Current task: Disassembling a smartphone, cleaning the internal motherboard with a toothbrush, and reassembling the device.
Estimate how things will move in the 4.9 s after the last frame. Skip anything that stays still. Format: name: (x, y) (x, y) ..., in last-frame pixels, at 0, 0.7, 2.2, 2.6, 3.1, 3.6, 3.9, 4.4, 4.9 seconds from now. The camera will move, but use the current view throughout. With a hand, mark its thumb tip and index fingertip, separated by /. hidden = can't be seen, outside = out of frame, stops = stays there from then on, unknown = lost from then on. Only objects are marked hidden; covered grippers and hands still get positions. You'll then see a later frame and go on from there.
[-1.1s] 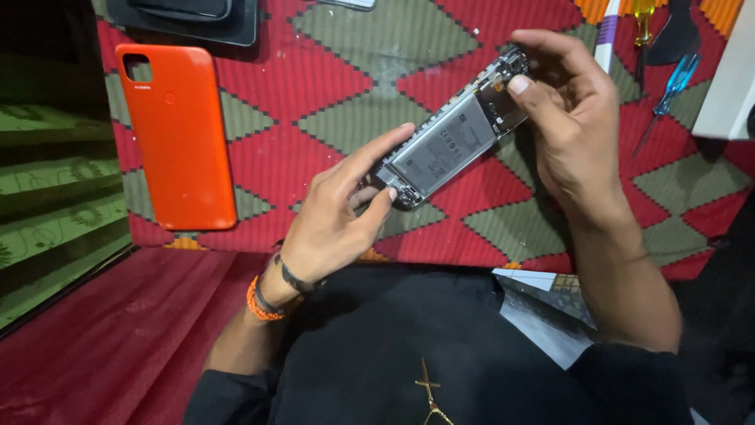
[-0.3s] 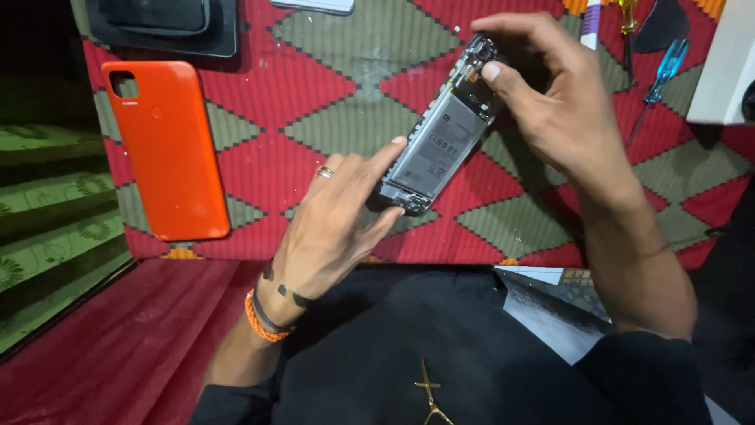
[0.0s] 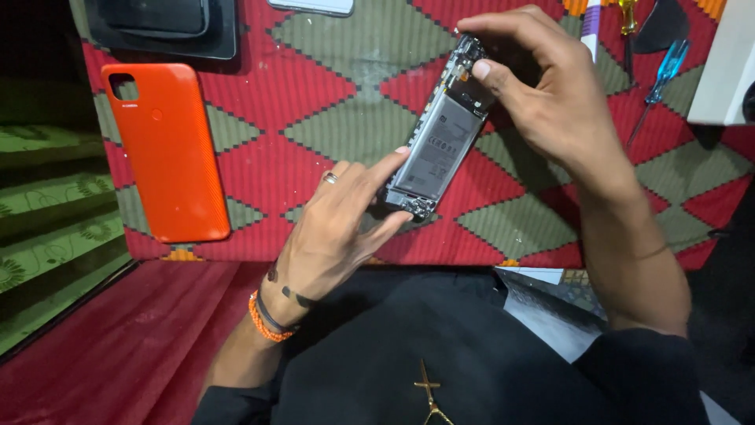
orange phone back cover: (169, 153) (169, 153) (169, 153) (169, 153) (169, 153) (169, 153) (168, 144) (253, 151) (449, 125)
left hand: (405, 217)/(398, 154) (408, 211)/(408, 178) (410, 212)/(398, 191) (418, 215)/(399, 192) (409, 213)/(404, 198) (384, 206)/(379, 182) (234, 163)/(131, 132) (293, 195)/(209, 140) (458, 176)/(418, 108)
right hand: (475, 60)/(464, 26) (473, 61)/(460, 32) (466, 62)/(475, 53) (469, 58)/(476, 53) (469, 58)/(480, 60) (469, 63)/(459, 32) (472, 63)/(463, 30) (460, 64)/(459, 31) (514, 32)/(501, 18)

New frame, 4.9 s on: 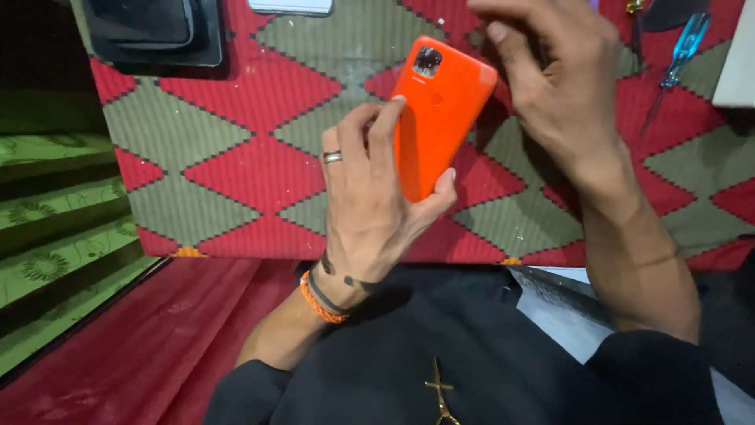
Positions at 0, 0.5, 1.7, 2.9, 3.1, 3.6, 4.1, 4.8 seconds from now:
orange phone back cover: (434, 120) (438, 122) (427, 127) (239, 170) (233, 178) stops
left hand: (445, 173)/(394, 104) (459, 162)/(408, 102) (437, 205)/(399, 134) (277, 215)/(215, 198) (285, 221)/(209, 202) (405, 214)/(401, 164) (389, 175)/(384, 132) (354, 12)/outside
right hand: (495, 19)/(479, 5) (522, 10)/(503, 2) (469, 52)/(465, 28) (524, 11)/(511, 9) (524, 15)/(508, 14) (499, 61)/(495, 44) (486, 62)/(483, 53) (514, 30)/(521, 34)

